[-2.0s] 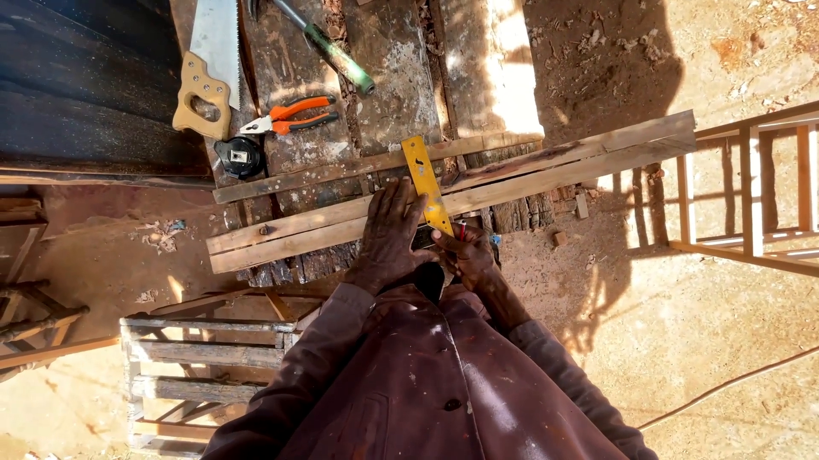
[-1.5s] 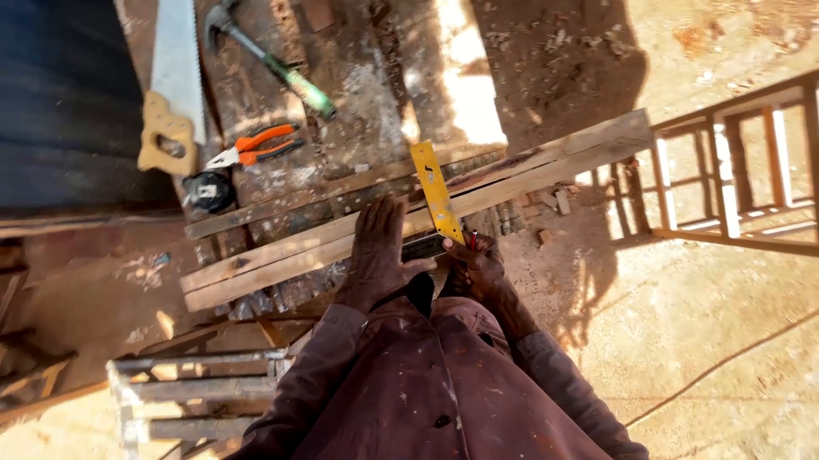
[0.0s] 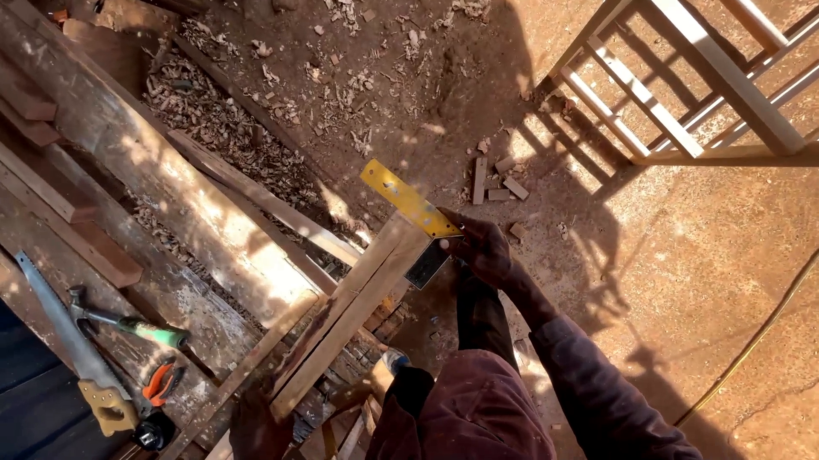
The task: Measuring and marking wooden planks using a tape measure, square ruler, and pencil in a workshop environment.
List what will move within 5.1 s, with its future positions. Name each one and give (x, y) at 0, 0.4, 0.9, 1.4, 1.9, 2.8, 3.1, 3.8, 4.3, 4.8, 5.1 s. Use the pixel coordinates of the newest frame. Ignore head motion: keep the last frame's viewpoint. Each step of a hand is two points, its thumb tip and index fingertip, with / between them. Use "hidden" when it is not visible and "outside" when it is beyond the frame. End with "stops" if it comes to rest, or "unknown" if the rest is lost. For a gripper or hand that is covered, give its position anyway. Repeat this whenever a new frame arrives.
yellow try square with black handle: (417, 215) (419, 218) (449, 258) (394, 308) (372, 275) (374, 262) (375, 260) (377, 259) (373, 269) stops
red pencil: hidden hidden hidden hidden hidden hidden hidden hidden (429, 290) (399, 287) (376, 275)
left hand: (293, 416)/(262, 392) (297, 412)/(273, 385) (298, 414)/(266, 393) (306, 436)/(238, 396) (414, 348)/(365, 286) (410, 326)/(378, 276) stops
right hand: (442, 245)/(439, 212) (440, 248)/(436, 214) (471, 292)/(468, 259) (421, 336)/(422, 316) (395, 307)/(404, 295) (406, 286)/(421, 289) (408, 279)/(421, 280) (410, 280)/(422, 278) (426, 265)/(429, 277) (408, 273)/(409, 276) (376, 280)/(370, 268)

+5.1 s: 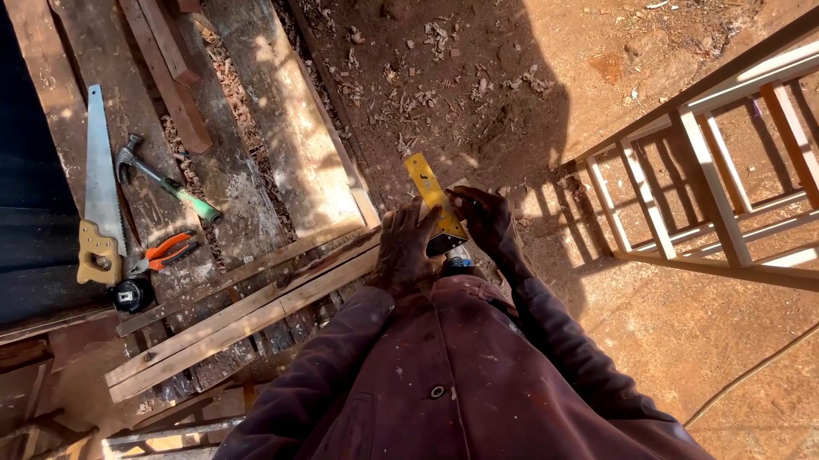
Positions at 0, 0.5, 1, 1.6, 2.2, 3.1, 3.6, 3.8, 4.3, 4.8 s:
yellow try square with black handle: (435, 203) (436, 203) (435, 204) (436, 203) (436, 201) (453, 193) stops
red pencil: (454, 194) (451, 192) hidden hidden (462, 218) (504, 240) (503, 237) (505, 234) (493, 201) hidden
left hand: (442, 260)/(439, 208) (441, 260)/(438, 208) (441, 259)/(439, 208) (442, 259)/(440, 208) (442, 260)/(440, 209) (457, 252)/(454, 201) stops
right hand: (453, 197)/(452, 188) (455, 202)/(451, 193) (460, 217)/(453, 207) (462, 219)/(454, 209) (464, 227)/(459, 223) (507, 239)/(505, 237) (506, 237)/(504, 234) (506, 234)/(504, 232) (500, 204)/(494, 200) (471, 196)/(464, 184)

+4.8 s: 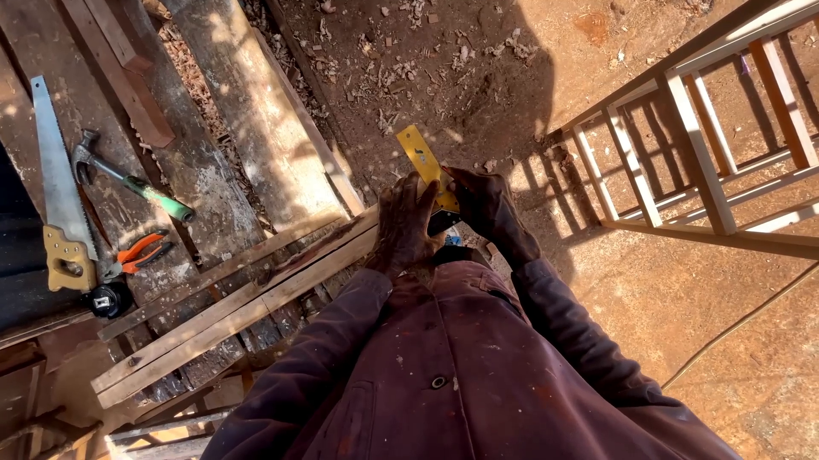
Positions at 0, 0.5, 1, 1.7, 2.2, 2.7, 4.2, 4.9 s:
yellow try square with black handle: (431, 176) (433, 177) (433, 177) (432, 178) (434, 183) (427, 178) (358, 308) (372, 295)
red pencil: hidden hidden hidden hidden (474, 229) hidden hidden (417, 338)
left hand: (441, 237)/(435, 184) (440, 238)/(435, 184) (440, 238)/(435, 184) (438, 239)/(435, 186) (438, 241)/(431, 186) (440, 241)/(423, 185) (224, 324)/(216, 286) (249, 321)/(233, 293)
right hand: (450, 183)/(442, 171) (455, 185)/(444, 175) (464, 198)/(455, 189) (471, 215)/(462, 208) (482, 209)/(485, 220) (460, 208)/(454, 213) (373, 331)/(363, 337) (405, 326)/(400, 341)

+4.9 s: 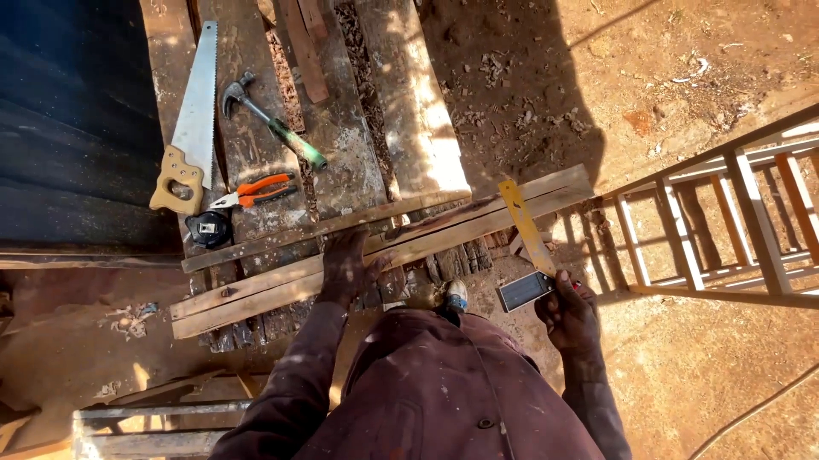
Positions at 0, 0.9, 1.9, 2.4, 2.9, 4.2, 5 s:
yellow try square with black handle: (532, 243) (505, 259) (591, 266) (614, 264) (681, 276) (656, 225) (602, 183)
wooden plank with dark streak and knot: (388, 238) (388, 238) (387, 236) (388, 237) (389, 237) (401, 237) (405, 236)
left hand: (389, 254)/(371, 229) (385, 252)/(365, 232) (376, 236)/(367, 232) (378, 234)/(367, 232) (380, 236)/(370, 235) (356, 253)/(330, 240) (191, 289)/(185, 322)
right hand: (564, 275)/(555, 289) (533, 288)/(524, 298) (614, 304)/(608, 322) (635, 297)/(628, 313) (660, 302)/(651, 308) (642, 251)/(638, 248) (592, 181)/(586, 175)

